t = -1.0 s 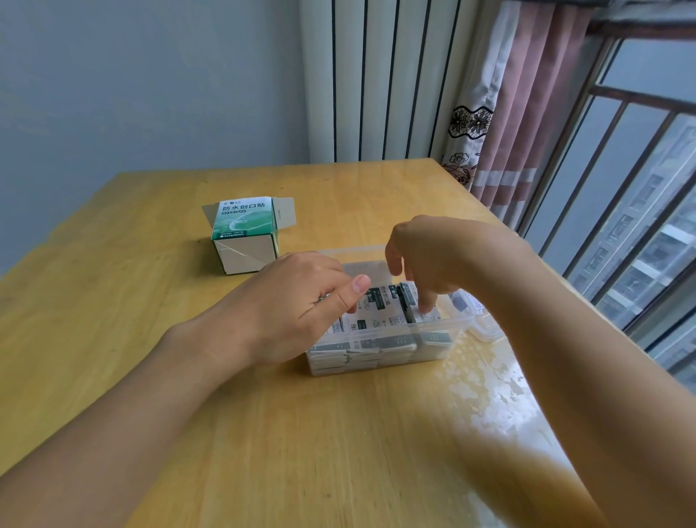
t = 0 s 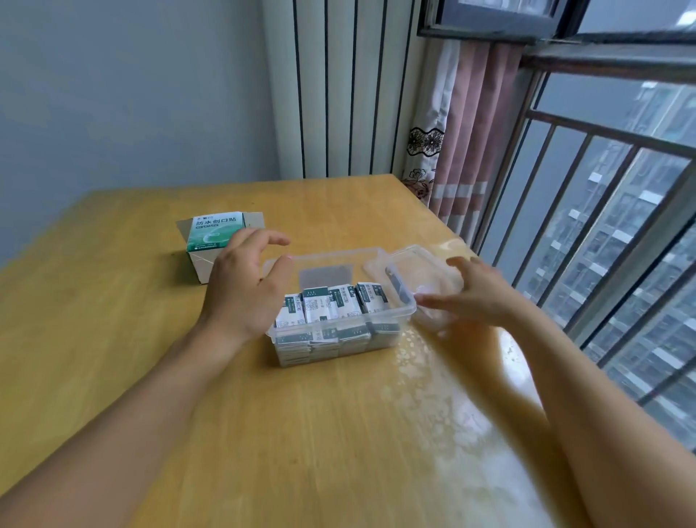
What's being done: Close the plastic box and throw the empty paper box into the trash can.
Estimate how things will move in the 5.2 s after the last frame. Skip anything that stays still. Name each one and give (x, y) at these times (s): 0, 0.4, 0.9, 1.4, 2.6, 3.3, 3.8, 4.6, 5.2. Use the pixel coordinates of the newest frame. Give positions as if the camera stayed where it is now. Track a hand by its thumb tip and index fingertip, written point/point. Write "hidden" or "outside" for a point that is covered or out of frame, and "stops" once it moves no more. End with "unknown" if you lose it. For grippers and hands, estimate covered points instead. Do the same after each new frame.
clear plastic lid: (421, 283) (421, 285) (327, 269) (324, 287) (333, 286) (324, 289) (324, 289) (324, 289) hidden
green and white paper box: (216, 244) (216, 244) (216, 244) (216, 244) (216, 244) (216, 244) (221, 245) (524, 267) outside
left hand: (286, 255)/(294, 243) (264, 272)/(267, 248) (236, 244)/(271, 255) (266, 290)/(264, 268) (271, 272)/(244, 309) (254, 233)/(235, 300) (164, 248)/(169, 259) (505, 242)/(481, 223) outside
right hand: (410, 297)/(447, 266) (413, 314)/(455, 287) (383, 313)/(358, 244) (399, 328)/(339, 270) (384, 254)/(411, 281) (368, 217)/(407, 247) (217, 274)/(215, 206) (595, 248)/(568, 223) outside

